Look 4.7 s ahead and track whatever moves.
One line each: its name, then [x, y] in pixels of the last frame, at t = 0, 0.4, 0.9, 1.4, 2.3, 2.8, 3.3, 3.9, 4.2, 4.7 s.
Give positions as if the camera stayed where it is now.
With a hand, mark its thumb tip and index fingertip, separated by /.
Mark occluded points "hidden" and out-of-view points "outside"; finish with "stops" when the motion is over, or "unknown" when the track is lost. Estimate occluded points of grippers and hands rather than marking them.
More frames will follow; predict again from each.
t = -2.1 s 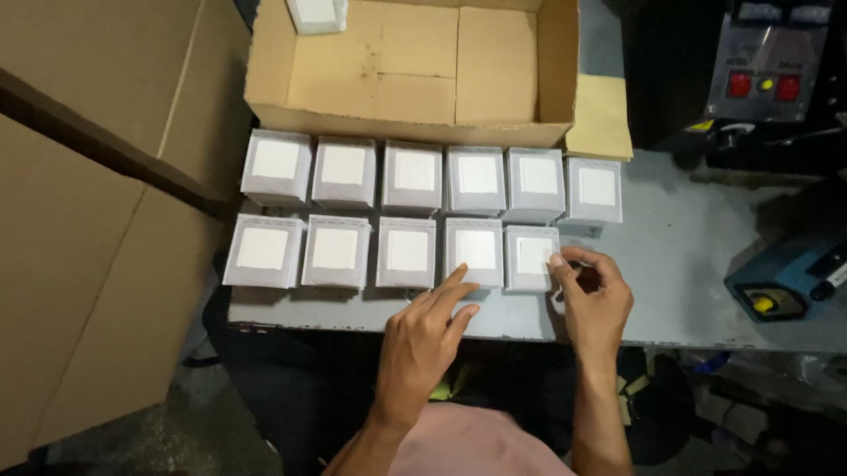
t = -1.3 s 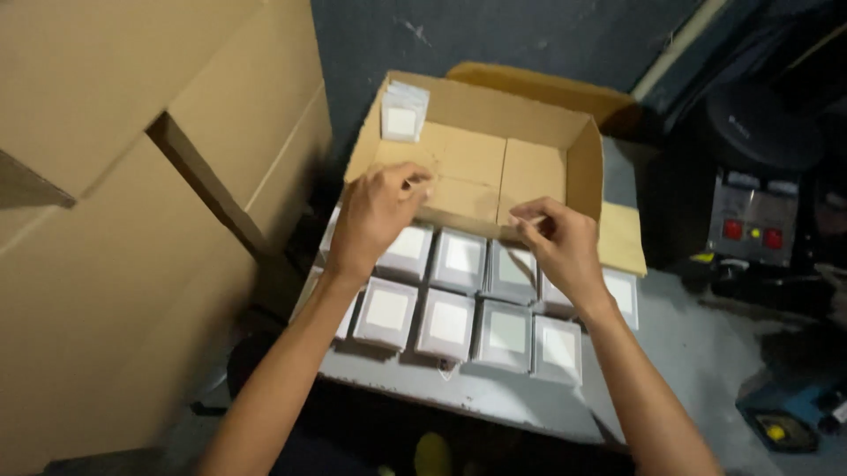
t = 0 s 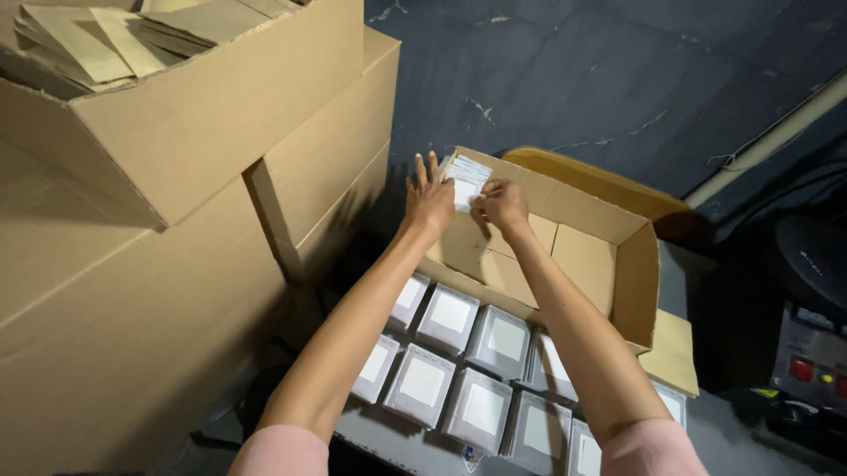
white square sachet: [463, 193] [463, 196] [472, 201] [506, 361] [523, 450] [504, 466] [509, 454] [507, 442] [496, 436] [502, 438]
left hand: [448, 202]/[449, 183] [453, 202]/[449, 182] [464, 193]/[453, 161] [499, 331]/[499, 346] [504, 449]/[495, 413] [492, 438]/[489, 415] [504, 463]/[499, 448] [494, 439]/[492, 435] [497, 449]/[481, 411] [502, 457]/[492, 424]
right hand: [479, 202]/[483, 192] [474, 199]/[485, 190] [489, 203]/[500, 190] [541, 339]/[540, 359] [532, 452]/[536, 457] [518, 439]/[523, 447] [526, 438]/[528, 422] [550, 437]/[573, 414] [535, 441]/[556, 414] [525, 444]/[545, 407]

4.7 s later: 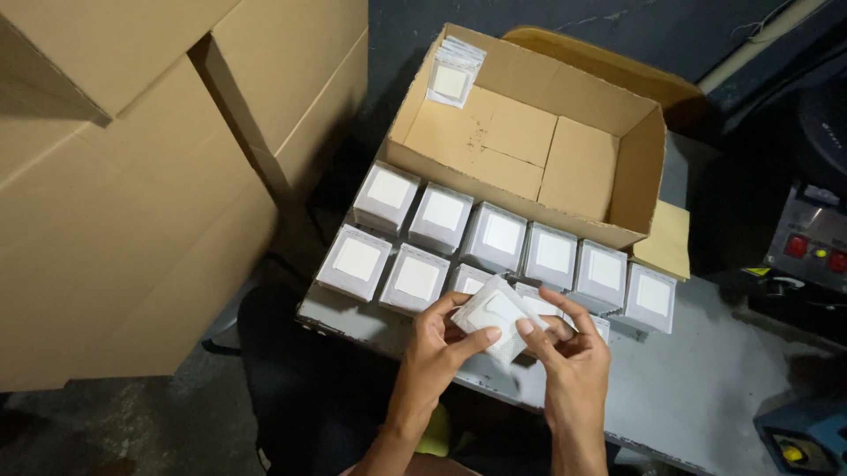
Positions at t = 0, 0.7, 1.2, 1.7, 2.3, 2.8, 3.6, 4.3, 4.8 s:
white square sachet: [499, 319] [505, 308] [503, 318] [516, 318] [521, 324] [610, 332] [586, 340] [586, 327] [586, 327]
left hand: [500, 333]/[489, 307] [500, 338]/[482, 296] [492, 328]/[481, 299] [502, 343]/[488, 311] [499, 349]/[488, 323] [506, 344]/[509, 329] [537, 359]/[545, 334] [533, 350]/[542, 331] [473, 226]/[474, 206]
right hand: [522, 322]/[542, 290] [522, 328]/[542, 298] [517, 335]/[537, 300] [520, 341]/[545, 304] [530, 346]/[544, 311] [629, 348]/[637, 339] [614, 350]/[623, 336] [548, 346]/[554, 322] [534, 335]/[537, 317]

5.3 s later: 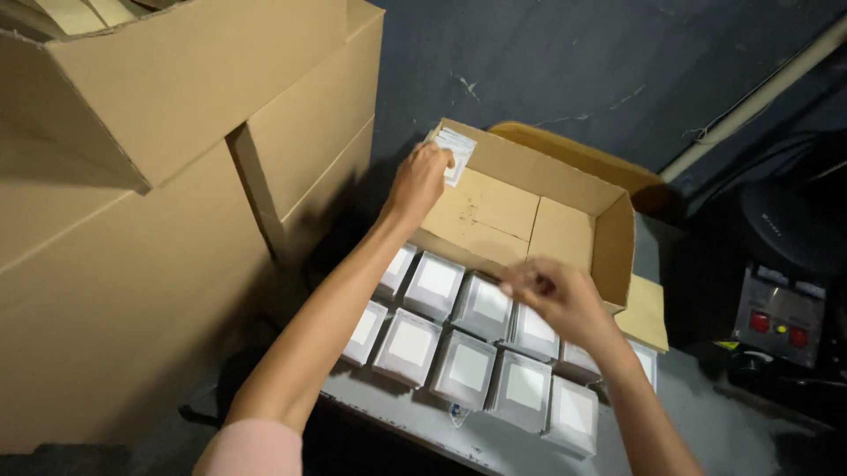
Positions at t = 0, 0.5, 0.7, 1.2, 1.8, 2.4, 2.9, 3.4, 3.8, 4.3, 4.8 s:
white square sachet: [453, 164] [453, 164] [453, 164] [453, 167] [449, 168] [445, 205] [476, 342] [511, 371] [496, 388] [503, 394] [496, 417]
left hand: [438, 170]/[449, 167] [441, 137]/[447, 134] [439, 138]/[447, 134] [437, 140]/[446, 132] [425, 153]/[431, 143] [439, 175]/[435, 173] [464, 306]/[463, 320] [515, 388]/[494, 364] [495, 380]/[478, 384] [497, 398]/[484, 403] [491, 401]/[482, 404]
right hand: [503, 296]/[502, 281] [470, 190]/[473, 176] [468, 172]/[472, 162] [465, 166]/[468, 161] [455, 168]/[466, 168] [458, 204]/[466, 191] [500, 314]/[494, 326] [526, 361]/[526, 368] [496, 398]/[501, 367] [519, 380]/[514, 378] [511, 390]/[508, 385]

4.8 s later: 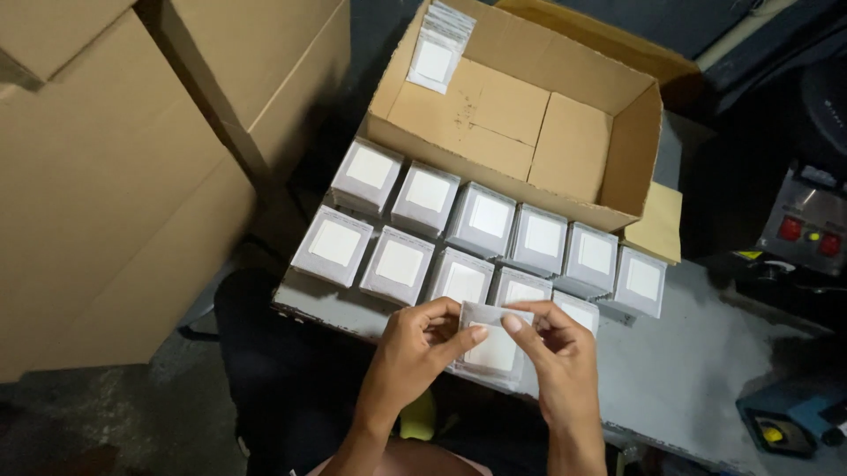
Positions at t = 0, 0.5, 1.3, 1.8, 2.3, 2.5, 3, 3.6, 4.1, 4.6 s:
white square sachet: [492, 345] [479, 345] [472, 337] [490, 323] [472, 320] [474, 324] [479, 336] [495, 325] [500, 335] [513, 335]
left hand: [487, 331]/[476, 333] [481, 314]/[470, 329] [460, 303]/[468, 302] [478, 334]/[473, 327] [472, 320]/[463, 303] [474, 322]/[469, 313] [443, 306]/[467, 278] [478, 340]/[455, 276] [485, 339]/[468, 290] [494, 345]/[477, 294]
right hand: [509, 317]/[506, 310] [512, 314]/[504, 326] [491, 318]/[485, 317] [517, 309]/[520, 305] [501, 325]/[507, 304] [515, 317]/[518, 297] [502, 349]/[536, 311] [520, 329]/[549, 293] [525, 342]/[543, 304] [524, 349]/[548, 309]

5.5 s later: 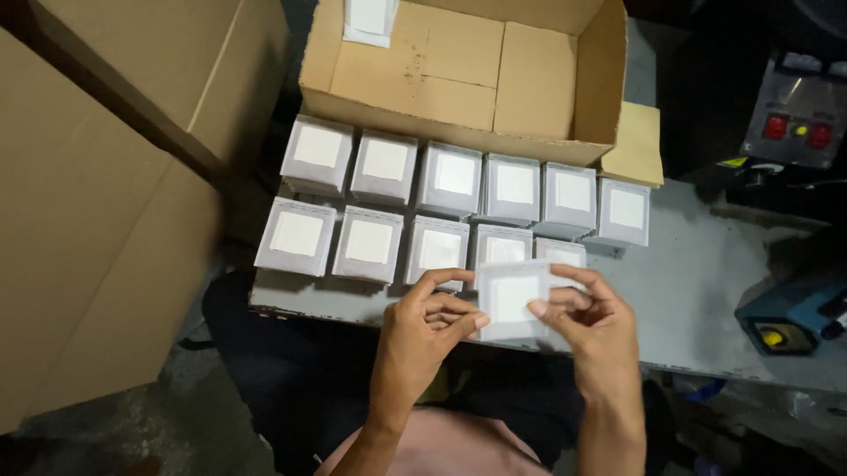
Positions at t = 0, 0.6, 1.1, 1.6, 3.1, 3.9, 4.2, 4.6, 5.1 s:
white square sachet: [513, 299] [577, 268] [571, 271] [570, 268] stops
left hand: [489, 318]/[475, 281] [514, 322]/[506, 274] [517, 322]/[504, 271] [518, 324]/[503, 273] [509, 316]/[498, 268] [431, 278]/[419, 256] [433, 283]/[426, 260] [389, 215]/[382, 190] [356, 36]/[359, 17]
right hand: [531, 307]/[550, 271] [597, 275]/[613, 256] [588, 275]/[599, 259] [590, 271]/[602, 259] [552, 280]/[554, 268] [498, 283]/[502, 264] [501, 280]/[504, 271] [534, 250]/[533, 232] [464, 89]/[455, 72]

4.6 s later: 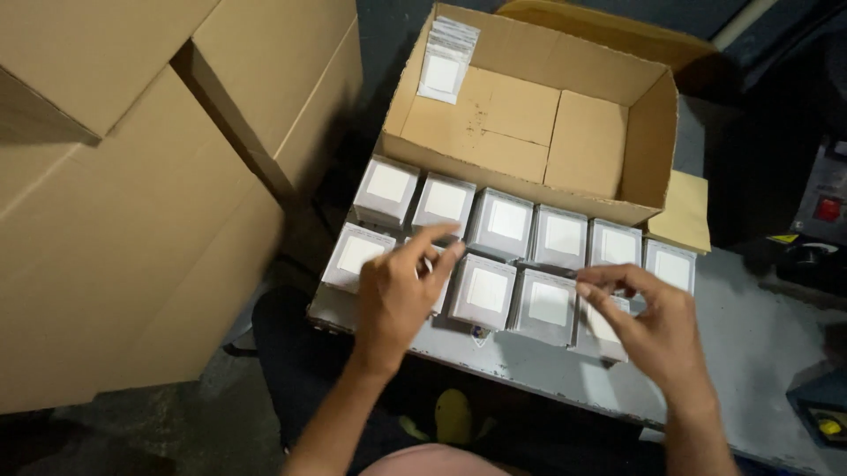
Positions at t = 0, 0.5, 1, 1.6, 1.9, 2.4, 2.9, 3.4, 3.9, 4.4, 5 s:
white square sachet: [441, 75] [441, 75] [444, 71] [459, 66] [507, 93] [531, 267] [527, 336] [525, 332] [524, 333] [513, 311] [512, 335]
left hand: [458, 248]/[453, 226] [436, 96]/[440, 81] [435, 87]/[439, 91] [447, 61]/[458, 51] [477, 97]/[456, 91] [504, 271]/[500, 278] [500, 322]/[494, 322] [502, 337]/[493, 331] [501, 319]/[497, 305] [507, 325]/[478, 280] [498, 320]/[475, 275]
right hand: [582, 296]/[582, 279] [526, 147]/[520, 133] [459, 94]/[461, 78] [466, 67]/[476, 68] [521, 103]/[525, 97] [527, 277]/[528, 261] [525, 316]/[521, 305] [533, 313]/[531, 307] [523, 318]/[525, 294] [530, 316]/[544, 277] [528, 327]/[533, 285]

